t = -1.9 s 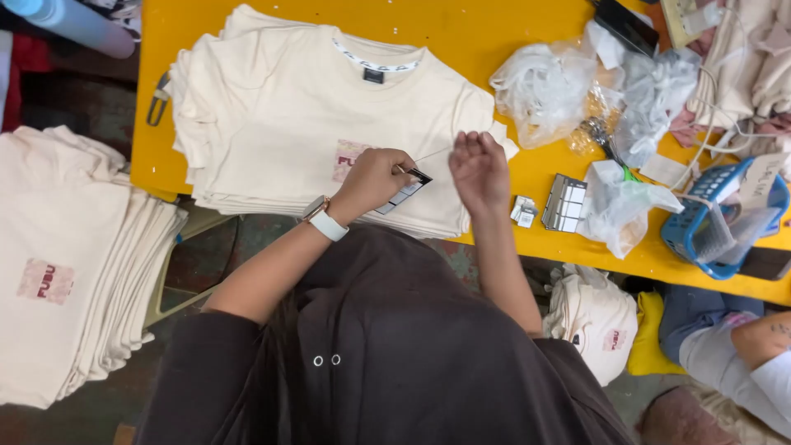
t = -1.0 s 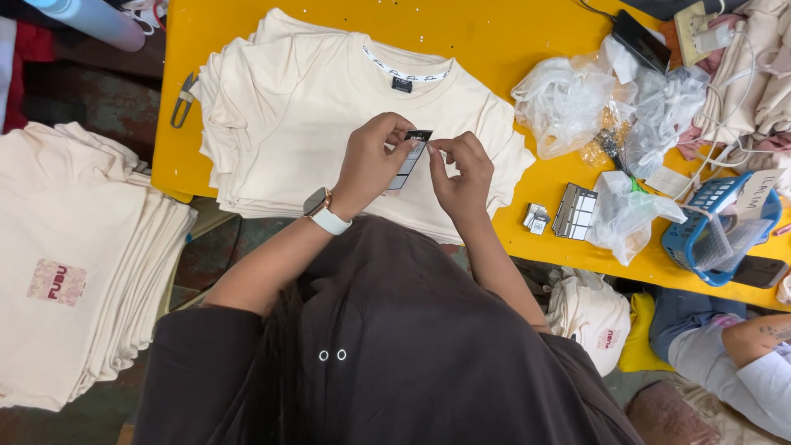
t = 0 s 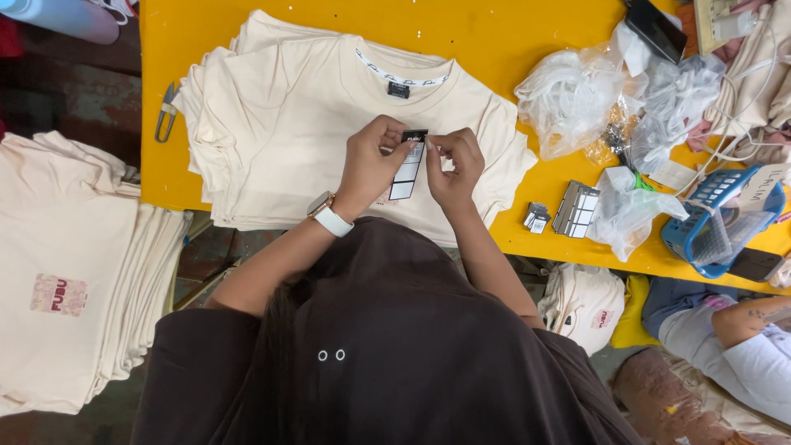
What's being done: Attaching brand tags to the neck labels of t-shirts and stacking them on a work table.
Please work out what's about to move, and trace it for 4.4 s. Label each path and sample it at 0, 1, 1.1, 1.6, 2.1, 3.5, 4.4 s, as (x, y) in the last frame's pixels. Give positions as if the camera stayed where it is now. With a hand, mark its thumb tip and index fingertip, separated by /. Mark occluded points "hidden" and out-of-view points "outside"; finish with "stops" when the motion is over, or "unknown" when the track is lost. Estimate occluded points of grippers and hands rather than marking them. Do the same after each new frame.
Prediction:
black and white hang tag set: (408, 164) (402, 147) (354, 145) (377, 154) (397, 162) (412, 146) (383, 141)
left hand: (411, 144)/(406, 131) (403, 150)/(407, 147) (404, 149)/(405, 149) (394, 151)/(404, 147) (396, 97)/(398, 95) (431, 170)/(430, 174) (371, 97)/(373, 92)
right hand: (430, 138)/(427, 137) (418, 146)/(418, 128) (418, 150)/(402, 142) (416, 122)/(413, 118) (428, 102)/(424, 94) (403, 104)/(411, 84) (377, 84)/(378, 85)

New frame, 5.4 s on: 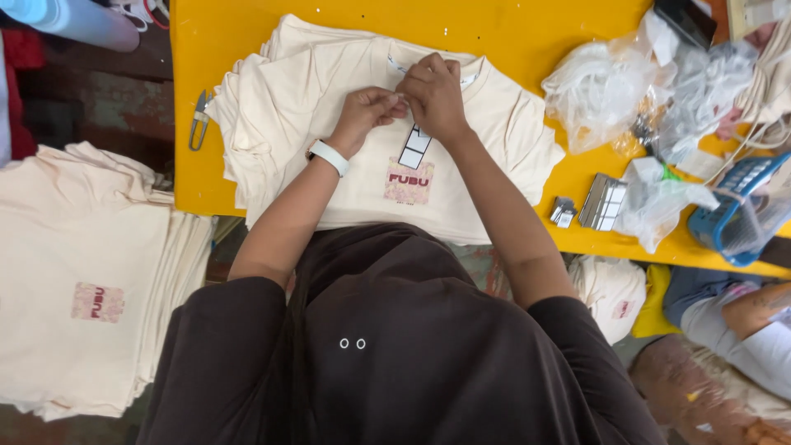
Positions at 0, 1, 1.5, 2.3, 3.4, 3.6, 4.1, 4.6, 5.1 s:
cream FUBU t-shirt: (395, 146) (393, 170) (250, 353) (64, 281) hidden hidden hidden hidden hidden
black and white hang tag set: (417, 145) (415, 182) (202, 237) outside hidden hidden hidden hidden hidden
small barcode tag: hidden hidden hidden hidden (538, 216) (543, 221) (561, 200) (524, 181) (520, 177)
left hand: (397, 96)/(403, 100) (255, 221)/(254, 234) outside (87, 442)/(89, 444) (506, 300)/(495, 286) (517, 280)/(507, 268) (561, 201)/(555, 198) (527, 181)/(520, 177) (522, 178)/(519, 172)
right hand: (405, 88)/(398, 96) (565, 207)/(562, 206) (357, 243)/(349, 236) (155, 199)/(150, 190) (539, 225)/(541, 228) (549, 233)/(545, 235) (608, 213)/(603, 212) (609, 210)/(611, 216) (617, 212)/(608, 216)

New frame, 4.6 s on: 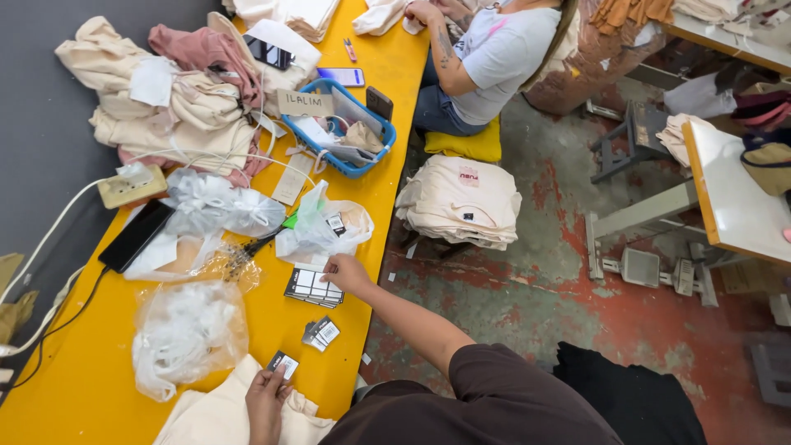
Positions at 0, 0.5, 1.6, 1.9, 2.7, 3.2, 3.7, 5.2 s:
long black and white hang tag: (316, 282) (319, 276) (350, 437) outside outside (341, 420) (311, 380) (297, 396)
small barcode tag: (283, 366) (280, 367) (343, 416) outside outside (329, 405) (297, 369) (281, 388)
left hand: (282, 366)/(276, 376) (280, 367)/(272, 374) (337, 418)/(334, 421) outside outside (321, 410)/(315, 407) (287, 373)/(282, 371) (272, 392)/(267, 394)
right hand: (318, 280)/(325, 276) (321, 271)/(326, 276) (350, 407)/(345, 404) (492, 212)/(541, 154) outside (327, 395)/(322, 389) (426, 113)/(466, 86) (476, 91)/(503, 70)

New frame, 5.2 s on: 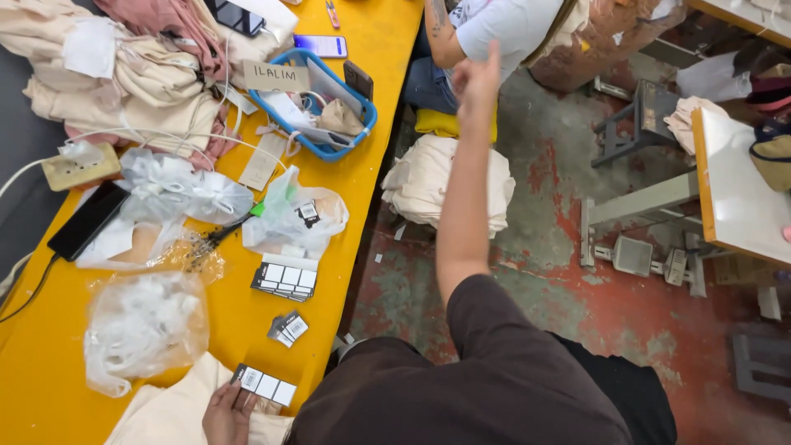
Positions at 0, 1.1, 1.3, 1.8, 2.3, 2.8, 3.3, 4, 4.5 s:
long black and white hang tag: (265, 386) (272, 379) (274, 380) (268, 386) (232, 347) outside outside outside outside
small barcode tag: (248, 377) (255, 373) (259, 374) (256, 377) (215, 351) (226, 435) outside outside hidden
left hand: (238, 382)/(233, 384) (247, 378)/(245, 378) (249, 379)/(248, 380) (248, 378)/(242, 379) (203, 363)/(192, 362) (215, 435)/(204, 430) outside outside outside
right hand: (463, 67)/(496, 42) (230, 216)/(223, 222) (221, 228)/(221, 223) (204, 202)/(201, 204) (201, 283)/(206, 279) outside outside outside outside

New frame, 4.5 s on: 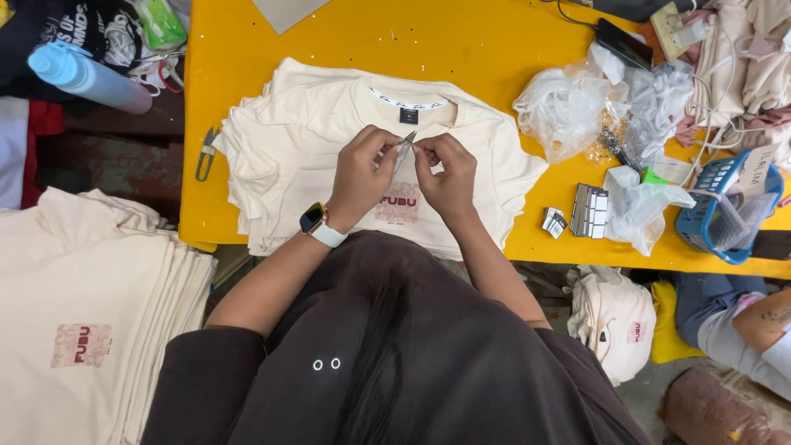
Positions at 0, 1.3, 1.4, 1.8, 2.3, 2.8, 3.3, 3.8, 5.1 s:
long black and white hang tag: (403, 155) (402, 158) (402, 157) (399, 154) (394, 162) (393, 162) (366, 136) (403, 174) (404, 170)
right hand: (417, 147)/(415, 148) (414, 143)/(411, 145) (414, 143)/(410, 146) (409, 146)/(409, 148) (407, 148)/(404, 148) (402, 143)/(400, 143) (416, 151)/(406, 144) (437, 114)/(436, 108) (435, 124)/(422, 94)

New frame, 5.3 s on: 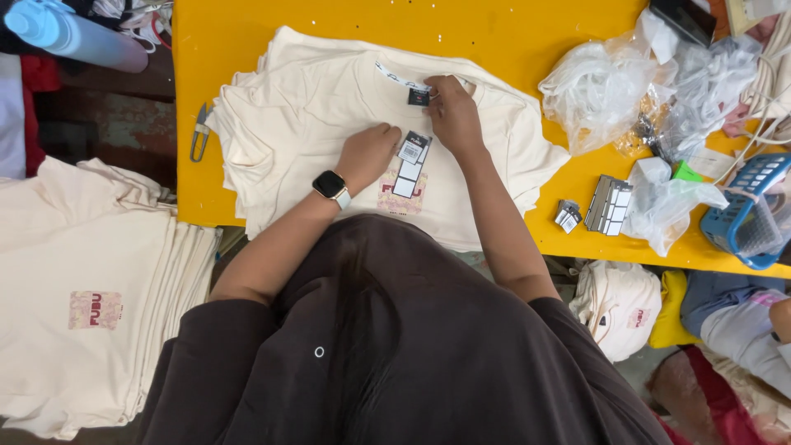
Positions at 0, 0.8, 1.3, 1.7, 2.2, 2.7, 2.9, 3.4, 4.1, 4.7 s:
cream FUBU t-shirt: (392, 155) (392, 155) (392, 155) (392, 155) (392, 155) (392, 155) (392, 155) (392, 155) (385, 171) (403, 273)
long black and white hang tag: (410, 166) (410, 166) (410, 166) (418, 145) (417, 151) (407, 150) (407, 149) (407, 155) (404, 179) (414, 287)
small barcode tag: (412, 150) (412, 150) (412, 150) (424, 128) (424, 128) (406, 133) (405, 132) (405, 137) (408, 163) (412, 274)
left hand: (392, 145)/(389, 149) (403, 132)/(402, 125) (392, 119)/(392, 118) (415, 161)/(431, 156) (415, 151)/(420, 157) (396, 109)/(399, 107) (396, 109)/(400, 105) (390, 108)/(394, 110) (221, 198)/(224, 205) (234, 354)/(237, 346)
right hand: (434, 107)/(426, 84) (407, 92)/(403, 92) (397, 77)/(399, 75) (404, 87)/(398, 78) (407, 92)/(407, 86) (407, 98)/(408, 100) (406, 98)/(407, 101) (405, 103)/(400, 108) (526, 216)/(540, 220) (611, 260)/(610, 262)

